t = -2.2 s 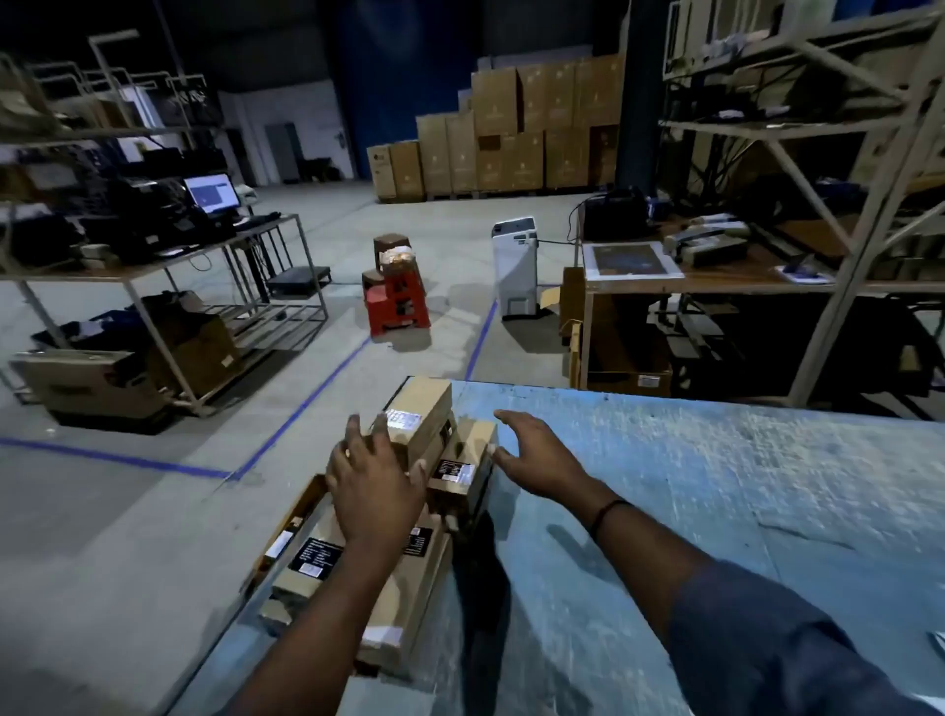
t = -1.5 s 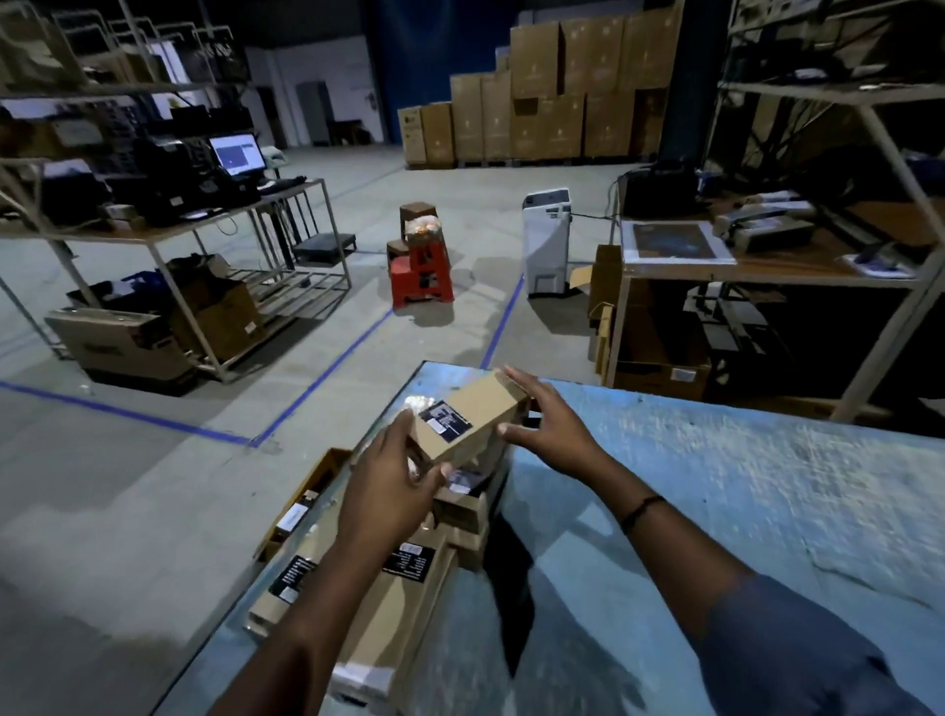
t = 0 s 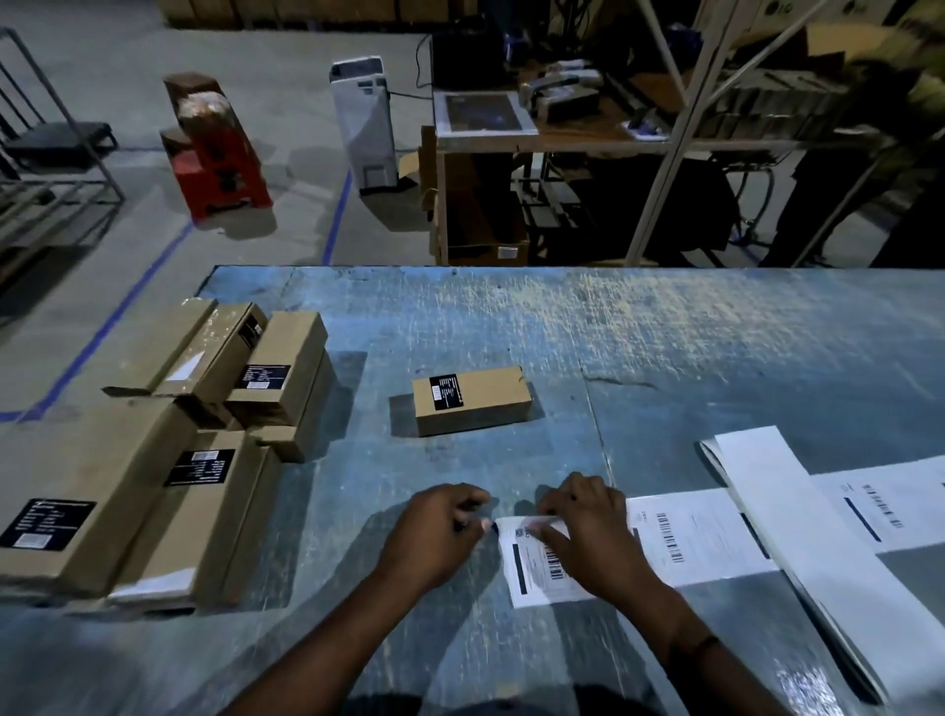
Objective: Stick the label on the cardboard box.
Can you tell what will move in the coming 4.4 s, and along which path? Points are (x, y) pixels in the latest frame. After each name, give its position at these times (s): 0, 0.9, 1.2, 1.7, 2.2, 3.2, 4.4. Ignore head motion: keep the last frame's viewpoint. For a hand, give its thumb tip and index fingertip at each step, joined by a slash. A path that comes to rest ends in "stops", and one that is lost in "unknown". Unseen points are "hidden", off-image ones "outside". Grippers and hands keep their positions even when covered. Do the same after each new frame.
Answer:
white barcode shipping label: (549, 562) (486, 558) (490, 552) (513, 553) (502, 553) (605, 516) (492, 502)
long white label backing strip: (738, 531) (671, 530) (676, 525) (697, 526) (694, 527) (547, 539) (597, 513)
left hand: (484, 519)/(487, 497) (441, 507)/(459, 518) (452, 497)/(472, 510) (481, 502)/(496, 515) (474, 508)/(486, 521) (346, 505)/(348, 519) (476, 490)/(464, 452)
right hand: (531, 529)/(539, 513) (458, 534)/(463, 522) (458, 518)/(472, 510) (490, 520)/(499, 514) (502, 512)/(496, 514) (650, 485)/(643, 494) (531, 472)/(525, 477)

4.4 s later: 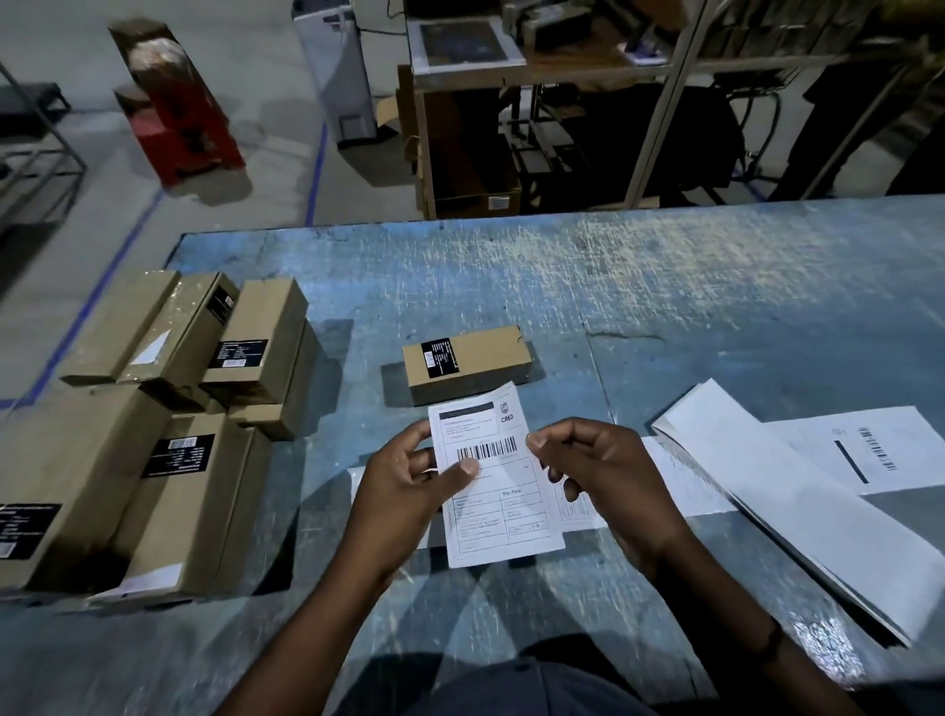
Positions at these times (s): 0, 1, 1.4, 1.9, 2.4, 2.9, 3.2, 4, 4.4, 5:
small cardboard box with black sticker: (467, 362) (457, 363) (443, 364) (448, 370) (448, 370) (453, 368) (469, 365) (476, 367) (477, 366) (486, 371)
white barcode shipping label: (495, 475) (512, 361) (488, 353) (496, 356) (495, 361) (494, 361) (494, 362) (496, 370) (496, 372) (498, 344)
left hand: (477, 464)/(462, 423) (444, 358)/(420, 341) (441, 365)/(437, 341) (446, 358)/(443, 341) (455, 353)/(440, 341) (455, 353)/(440, 342) (457, 353)/(462, 322) (457, 354)/(447, 347) (456, 401)/(464, 347) (473, 380)/(480, 330)
right hand: (535, 442)/(529, 447) (538, 349)/(542, 353) (515, 341)/(518, 343) (520, 342)/(524, 345) (516, 344)/(523, 347) (517, 348)/(547, 353) (514, 349)/(504, 319) (508, 344)/(509, 336) (539, 380)/(503, 347) (524, 356)/(502, 333)

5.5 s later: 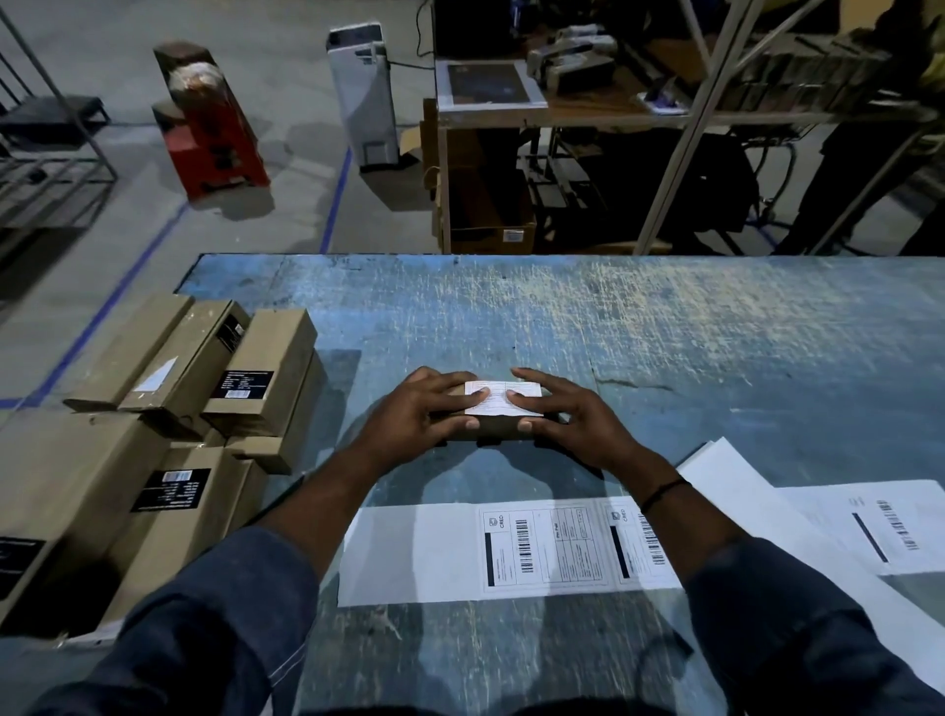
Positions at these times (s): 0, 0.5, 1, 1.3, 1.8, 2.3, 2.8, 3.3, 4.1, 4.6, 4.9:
small cardboard box with black sticker: (493, 413) (494, 417) (494, 413) (494, 412) (496, 414) (495, 413) (493, 413) (496, 428) (492, 436) stops
white barcode shipping label: (502, 397) (496, 399) (502, 399) (500, 398) (505, 400) (504, 400) (502, 402) (505, 425) (501, 428) stops
left hand: (474, 421)/(482, 394) (494, 403)/(486, 398) (489, 424)/(477, 403) (505, 415)/(471, 402) (470, 416)/(481, 387) (455, 413)/(465, 390) (472, 415)/(462, 411) (473, 451)/(462, 409) (494, 449)/(476, 404) (461, 396)/(459, 411) (466, 405)/(467, 406)
right hand: (522, 425)/(511, 395) (503, 391)/(515, 404) (506, 421)/(512, 404) (521, 414)/(511, 397) (538, 417)/(523, 386) (550, 428)/(540, 394) (546, 423)/(542, 410) (523, 459)/(530, 406) (500, 461)/(525, 401) (500, 458)/(526, 398) (488, 451)/(526, 393)

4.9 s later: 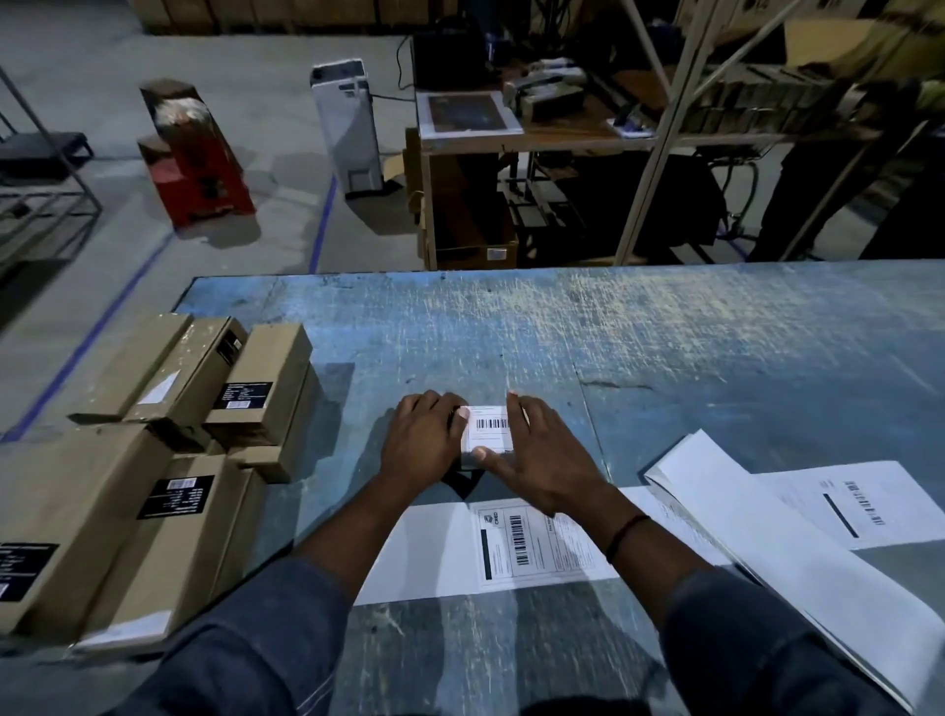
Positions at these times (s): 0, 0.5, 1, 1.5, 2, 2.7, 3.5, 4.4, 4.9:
small cardboard box with black sticker: (478, 437) (487, 427) (686, 356) (693, 374) stops
small cardboard box with black sticker: (65, 520) (65, 520) (65, 520) (65, 520) (65, 520) (88, 510) (482, 450) (501, 398) (501, 398)
white barcode shipping label: (489, 431) (501, 431) (691, 368) (701, 382) stops
white barcode shipping label: (532, 542) (532, 542) (532, 542) (532, 542) (532, 542) (532, 542) (532, 542) (532, 542) (512, 554)
long white label backing strip: (588, 546) (588, 546) (588, 546) (588, 546) (588, 546) (588, 546) (588, 546) (588, 546) (625, 537)
left hand: (457, 407)/(459, 409) (440, 405)/(435, 386) (542, 438)/(546, 431) (588, 416)/(589, 410) (179, 438)/(174, 417) (89, 577)/outside (451, 501)/(440, 419) (471, 500)/(458, 461) (458, 524)/(455, 522)
right hand: (480, 448)/(514, 394) (501, 456)/(499, 393) (672, 380)/(708, 352) (625, 405)/(655, 374) (324, 403)/(327, 373) (142, 488)/(67, 427) (520, 484)/(522, 400) (549, 479)/(550, 430) (506, 544)/(503, 502)

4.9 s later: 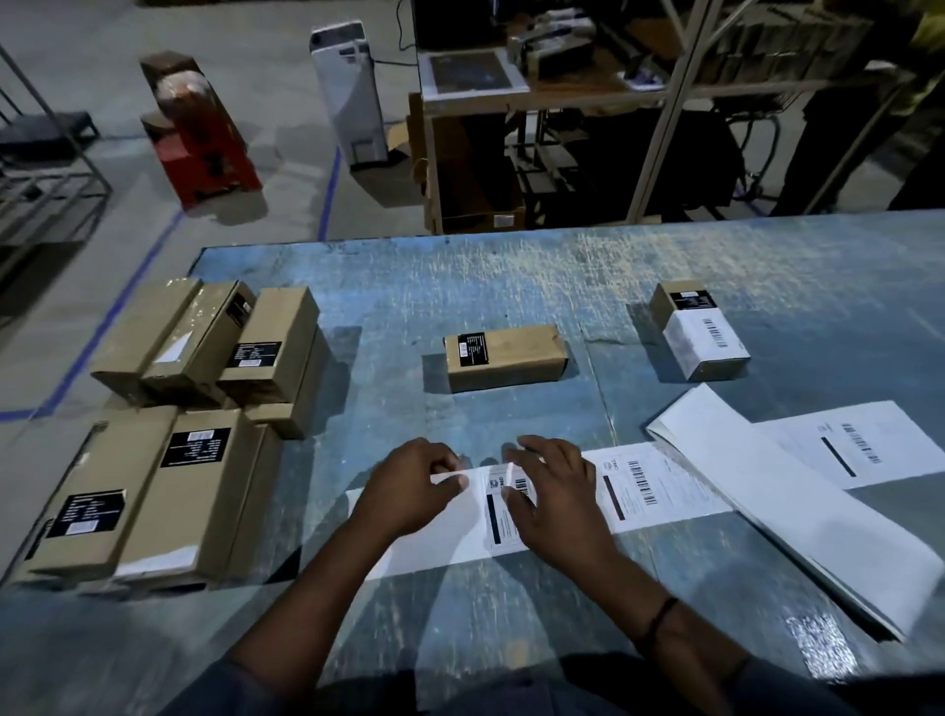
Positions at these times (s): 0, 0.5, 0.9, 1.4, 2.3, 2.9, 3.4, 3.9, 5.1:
small cardboard box with black sticker: (505, 357) (505, 357) (505, 357) (505, 357) (505, 357) (505, 357) (505, 357) (505, 357) (482, 355)
white barcode shipping label: (517, 505) (511, 512) (528, 519) (552, 522) (575, 492) (661, 456) (533, 468) (510, 455) (521, 349)
long white label backing strip: (628, 487) (622, 490) (634, 492) (670, 493) (489, 500) (534, 490) (586, 496) stops
left hand: (464, 475)/(460, 473) (459, 490)/(481, 483) (495, 491)/(497, 479) (516, 502)/(525, 488) (420, 477)/(431, 468) (398, 478)/(413, 446) (557, 483)/(553, 445) (494, 464)/(504, 447) (477, 346)/(475, 338)
right hand: (510, 493)/(507, 454) (478, 503)/(499, 493) (496, 498)/(517, 486) (545, 505)/(543, 496) (615, 473)/(619, 446) (709, 445)/(697, 419) (546, 410)/(541, 416) (563, 440)/(560, 434) (552, 331)/(551, 334)

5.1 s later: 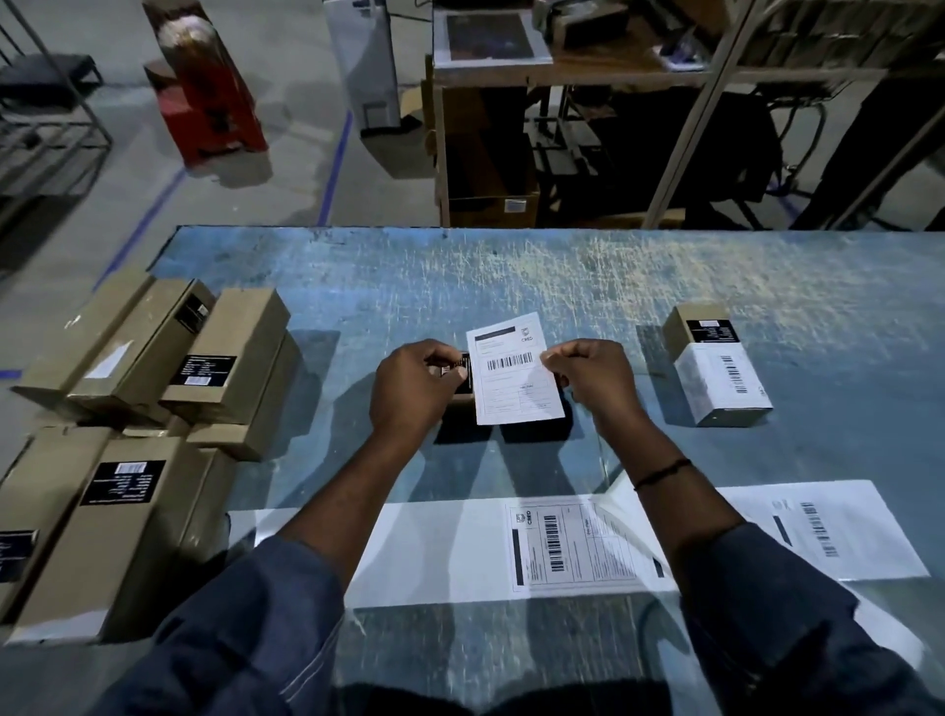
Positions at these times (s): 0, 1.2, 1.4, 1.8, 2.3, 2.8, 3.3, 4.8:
small cardboard box with black sticker: (467, 381) (467, 381) (480, 380) (486, 379) (485, 381) (491, 381) (500, 384) (507, 400)
white barcode shipping label: (514, 371) (514, 382) (514, 377) (514, 387) (513, 386) (515, 389) (502, 355) (500, 378)
left hand: (461, 371)/(460, 362) (473, 372)/(467, 359) (470, 372)/(470, 350) (474, 369)/(491, 344) (478, 380)/(477, 356) (468, 385)/(489, 371) (468, 390)/(482, 356) (509, 387)/(491, 371)
right hand: (548, 360)/(546, 363) (552, 364)/(553, 375) (544, 367)/(580, 365) (542, 368)/(513, 352) (538, 363)/(520, 352) (555, 367)/(539, 347) (551, 378)/(533, 355) (510, 383)/(514, 380)

